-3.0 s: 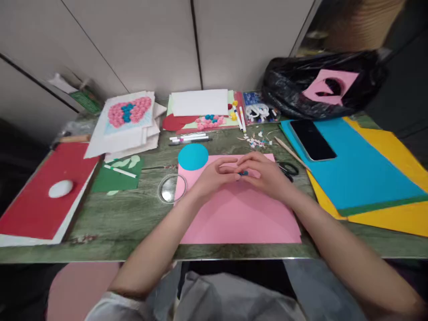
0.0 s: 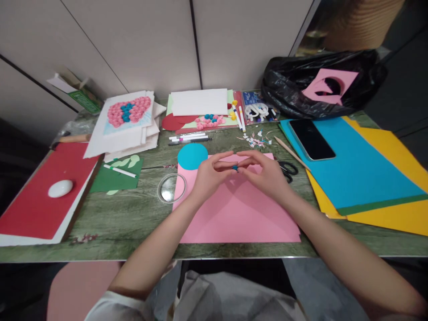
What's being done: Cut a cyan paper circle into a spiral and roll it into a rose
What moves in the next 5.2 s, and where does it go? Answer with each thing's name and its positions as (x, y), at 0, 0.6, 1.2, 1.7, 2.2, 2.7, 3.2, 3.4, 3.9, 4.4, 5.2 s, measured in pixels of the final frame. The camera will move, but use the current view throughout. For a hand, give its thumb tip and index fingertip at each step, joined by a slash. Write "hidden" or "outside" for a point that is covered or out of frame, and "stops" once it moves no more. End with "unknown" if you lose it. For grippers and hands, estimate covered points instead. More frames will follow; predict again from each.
left hand: (239, 171)/(234, 154) (239, 168)/(231, 158) (239, 170)/(232, 163) (234, 173)/(234, 157) (232, 173)/(235, 152) (238, 170)/(231, 154) (232, 171)/(233, 154) (230, 174)/(236, 155) (239, 171)/(234, 152) (235, 172)/(237, 155) (236, 175)/(240, 154)
right hand: (242, 170)/(238, 156) (242, 168)/(240, 152) (242, 168)/(238, 156) (242, 168)/(237, 167) (241, 169)/(238, 169) (242, 168)/(239, 165) (241, 171)/(238, 165) (243, 170)/(240, 168) (244, 169)/(242, 166) (243, 170)/(240, 168) (246, 171)/(245, 170)

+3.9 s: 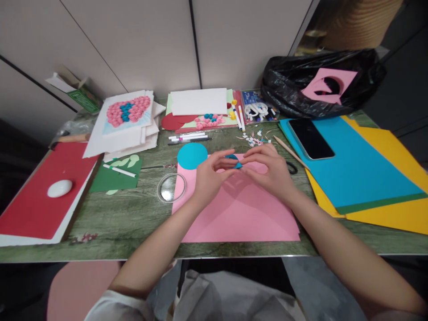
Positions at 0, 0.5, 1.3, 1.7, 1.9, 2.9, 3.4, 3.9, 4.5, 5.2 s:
left hand: (239, 171)/(234, 151) (234, 172)/(237, 155) (236, 175)/(240, 153) (242, 174)/(238, 153) (242, 172)/(235, 153) (237, 174)/(240, 151) (240, 170)/(233, 157) (239, 173)/(235, 155) (239, 170)/(234, 157) (239, 167)/(234, 164)

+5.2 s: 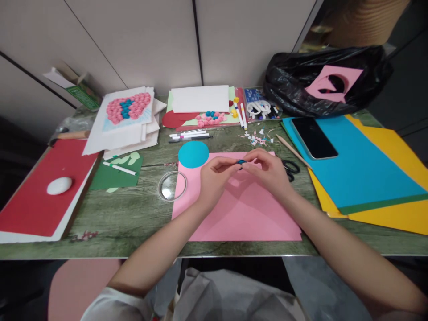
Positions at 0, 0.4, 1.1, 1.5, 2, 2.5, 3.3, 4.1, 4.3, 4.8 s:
left hand: (241, 166)/(236, 163) (240, 167)/(234, 159) (244, 170)/(243, 166) (242, 166)/(239, 164) (240, 167)/(240, 166) (242, 169)/(240, 167) (237, 171)/(244, 171) (243, 171)/(240, 167) stops

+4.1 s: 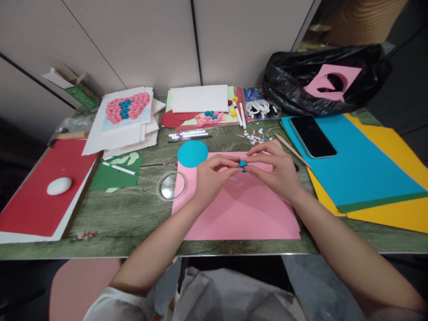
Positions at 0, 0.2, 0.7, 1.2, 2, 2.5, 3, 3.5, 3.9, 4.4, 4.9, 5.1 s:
left hand: (242, 170)/(239, 167) (241, 168)/(236, 165) (238, 166)/(236, 164) (237, 170)/(240, 170) (241, 166)/(237, 164) (238, 174)/(242, 176) (242, 170)/(242, 169) (239, 165)/(237, 161) (235, 161)/(232, 161) (235, 162)/(232, 161) (235, 161)/(232, 162) (239, 165)/(236, 163)
right hand: (245, 166)/(241, 162) (244, 164)/(239, 160) (243, 164)/(240, 161) (245, 165)/(241, 163) (243, 164)/(240, 161) (246, 171)/(241, 170) (247, 167)/(245, 165) (243, 164)/(241, 162) (241, 166)/(241, 160) (242, 163)/(247, 168) stops

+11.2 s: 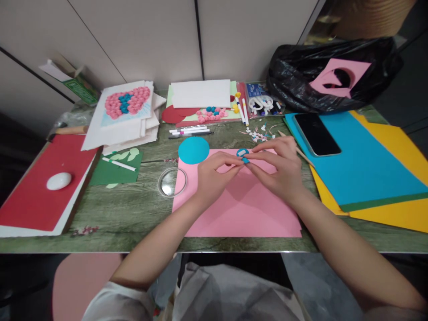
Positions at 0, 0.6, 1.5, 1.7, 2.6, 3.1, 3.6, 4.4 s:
left hand: (241, 166)/(244, 164) (247, 166)/(238, 160) (248, 168)/(236, 153) (249, 170)/(244, 157) (250, 169)/(245, 167) (247, 166)/(245, 162) stops

